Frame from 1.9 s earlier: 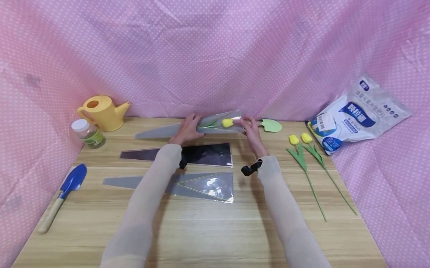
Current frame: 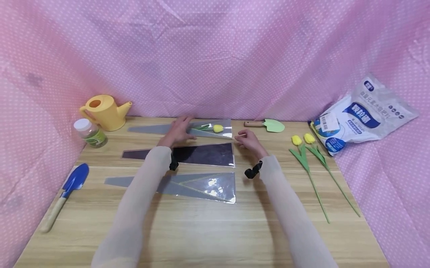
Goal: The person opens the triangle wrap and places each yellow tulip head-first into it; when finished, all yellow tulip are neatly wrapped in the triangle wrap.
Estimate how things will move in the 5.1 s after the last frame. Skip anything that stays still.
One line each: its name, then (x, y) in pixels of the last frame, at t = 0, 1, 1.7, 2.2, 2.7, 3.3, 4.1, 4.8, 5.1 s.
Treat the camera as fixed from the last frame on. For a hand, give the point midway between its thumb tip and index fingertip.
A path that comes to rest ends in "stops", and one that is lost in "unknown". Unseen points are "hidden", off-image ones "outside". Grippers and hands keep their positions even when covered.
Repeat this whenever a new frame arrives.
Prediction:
left hand: (193, 127) (208, 161) unknown
right hand: (236, 135) (234, 160) (233, 157) (228, 149) (233, 146) (235, 141) (231, 141) (229, 143) (222, 142)

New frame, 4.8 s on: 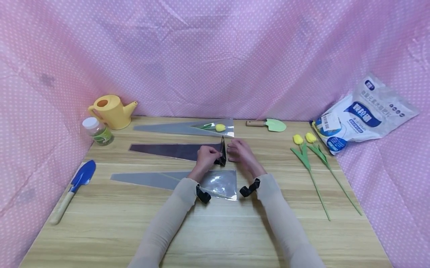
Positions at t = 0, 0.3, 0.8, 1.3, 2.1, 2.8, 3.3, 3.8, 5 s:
right hand: (230, 141) (224, 140) (224, 142) (229, 146) (231, 149) (232, 147) (253, 146) (281, 151) (314, 175)

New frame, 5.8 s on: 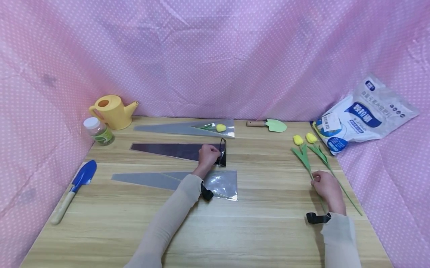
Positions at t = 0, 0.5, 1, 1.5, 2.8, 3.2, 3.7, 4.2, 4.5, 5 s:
yellow tulip: (308, 168) (305, 165) (302, 162) (300, 158) (294, 148) (293, 146) (285, 141) (274, 138) stops
right hand: (315, 181) (312, 178) (304, 172) (298, 168) (283, 152) (281, 148) (273, 142) (261, 138) stops

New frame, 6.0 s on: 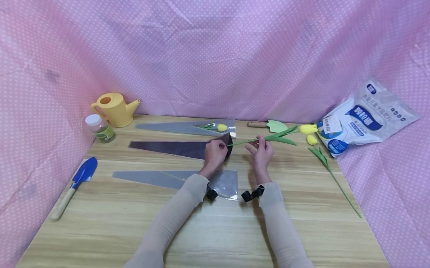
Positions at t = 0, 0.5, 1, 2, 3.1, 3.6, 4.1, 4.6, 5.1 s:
yellow tulip: (267, 138) (262, 139) (254, 139) (245, 141) (238, 142) (235, 144) (234, 143) (230, 143) (228, 143)
left hand: (225, 147) (226, 146) (225, 145) (228, 144) (230, 144) (230, 144) stops
right hand: (259, 136) (257, 137) (256, 134) (252, 136) (249, 137) (249, 137) (253, 138) (249, 139) (246, 139)

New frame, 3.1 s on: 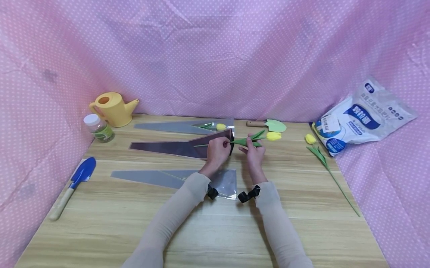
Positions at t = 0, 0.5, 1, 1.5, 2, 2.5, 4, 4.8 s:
yellow tulip: (236, 141) (234, 143) (232, 142) (229, 142) (227, 142) (225, 143) (219, 143) (216, 144)
right hand: (247, 136) (247, 136) (252, 138) (248, 138) (245, 138) (243, 139) (243, 140) (240, 141)

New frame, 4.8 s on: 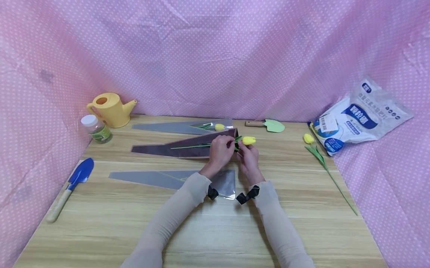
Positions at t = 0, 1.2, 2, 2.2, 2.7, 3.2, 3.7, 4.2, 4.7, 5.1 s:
yellow tulip: (214, 144) (217, 145) (219, 147) (220, 146) (216, 147) (211, 148) (207, 147) (199, 148) (194, 147) (189, 145)
left hand: (234, 141) (214, 146) (214, 144) (214, 144) (214, 145) (214, 144) (215, 143) (215, 143) (213, 143) (209, 143)
right hand: (238, 141) (243, 141) (244, 142) (248, 142) (254, 143) (250, 145) (247, 144) (245, 144) (236, 145) (234, 151)

